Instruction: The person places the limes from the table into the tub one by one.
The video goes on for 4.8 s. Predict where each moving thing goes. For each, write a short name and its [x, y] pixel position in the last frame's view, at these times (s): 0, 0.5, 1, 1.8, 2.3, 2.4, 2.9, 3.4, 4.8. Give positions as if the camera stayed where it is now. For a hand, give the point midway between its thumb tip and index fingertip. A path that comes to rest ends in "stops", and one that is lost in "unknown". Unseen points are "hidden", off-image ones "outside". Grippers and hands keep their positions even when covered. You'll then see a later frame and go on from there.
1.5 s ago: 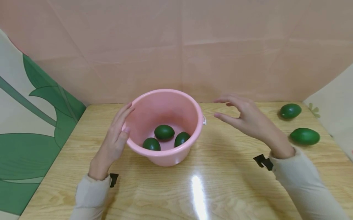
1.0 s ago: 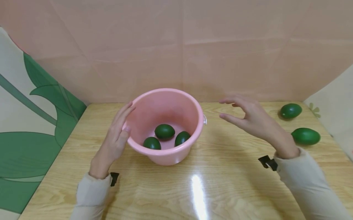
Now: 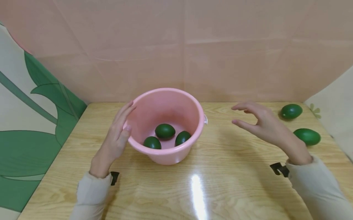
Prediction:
right hand: [240, 117] [246, 118] [254, 119] [267, 121] [277, 121] [279, 122] [290, 124] [299, 124] [306, 131]

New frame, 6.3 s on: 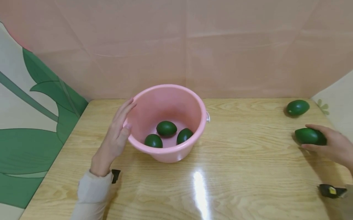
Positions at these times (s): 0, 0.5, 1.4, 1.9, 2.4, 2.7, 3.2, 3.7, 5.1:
green lime: [310, 136] [303, 131] [298, 130] [286, 129] [273, 125] [268, 122] [261, 117] [252, 114] [230, 109]
right hand: [312, 134] [304, 130] [298, 129] [288, 128] [275, 126] [269, 122] [263, 118] [255, 115] [235, 112]

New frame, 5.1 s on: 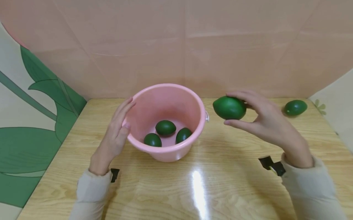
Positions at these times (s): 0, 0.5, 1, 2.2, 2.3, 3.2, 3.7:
green lime: [229, 108] [221, 105] [212, 106] [194, 107] [192, 108] [179, 112] [176, 116]
right hand: [234, 111] [226, 107] [216, 109] [198, 110] [196, 111] [181, 117] [177, 119]

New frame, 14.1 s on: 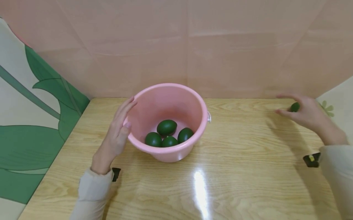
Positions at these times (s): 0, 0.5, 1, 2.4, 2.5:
right hand: [283, 104] [292, 105] [297, 105] [298, 111] [298, 111]

